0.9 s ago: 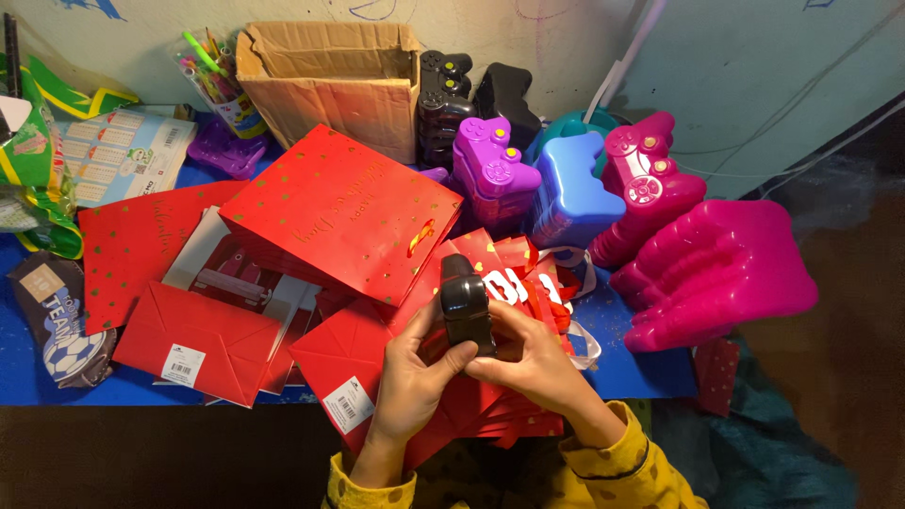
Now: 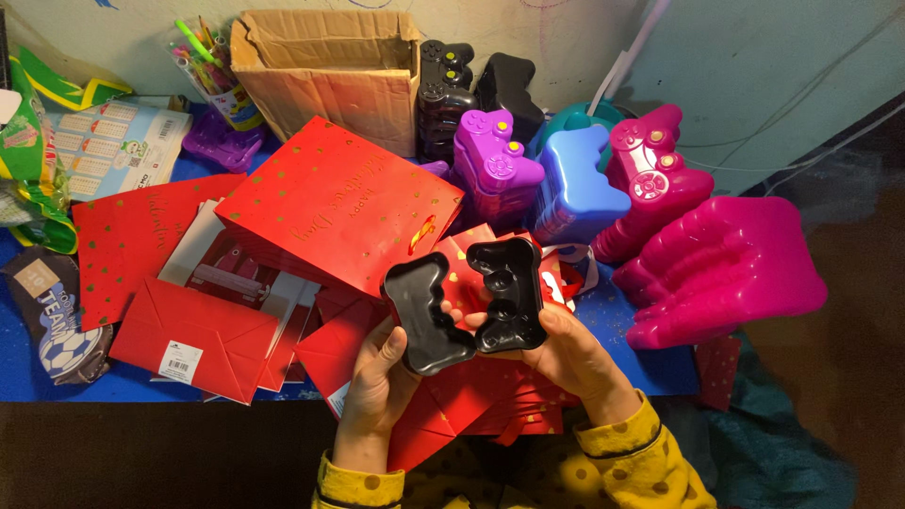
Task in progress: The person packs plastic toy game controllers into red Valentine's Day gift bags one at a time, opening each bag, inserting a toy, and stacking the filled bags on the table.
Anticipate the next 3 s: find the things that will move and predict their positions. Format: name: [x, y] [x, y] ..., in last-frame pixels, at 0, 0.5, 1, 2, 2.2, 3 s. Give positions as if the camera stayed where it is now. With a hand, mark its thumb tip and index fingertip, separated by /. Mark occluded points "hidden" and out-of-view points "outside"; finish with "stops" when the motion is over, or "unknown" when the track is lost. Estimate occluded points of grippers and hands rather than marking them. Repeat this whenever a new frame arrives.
black controller-shaped lid with buttons: [508, 293] [504, 300] [499, 198] [423, 61] stops
plain black controller-shaped base: [426, 314] [427, 327] [462, 323] [428, 323] [426, 332] [455, 360]
left hand: [397, 330]/[429, 302] [429, 355]/[437, 310] [484, 369]/[446, 299] [456, 364]/[396, 303] [466, 376]/[372, 322] [455, 400]/[436, 337]
right hand: [545, 311]/[487, 289] [548, 324]/[498, 280] [490, 240]/[520, 152] [409, 207]/[403, 151] [441, 296]/[430, 263] [487, 341]/[448, 277]

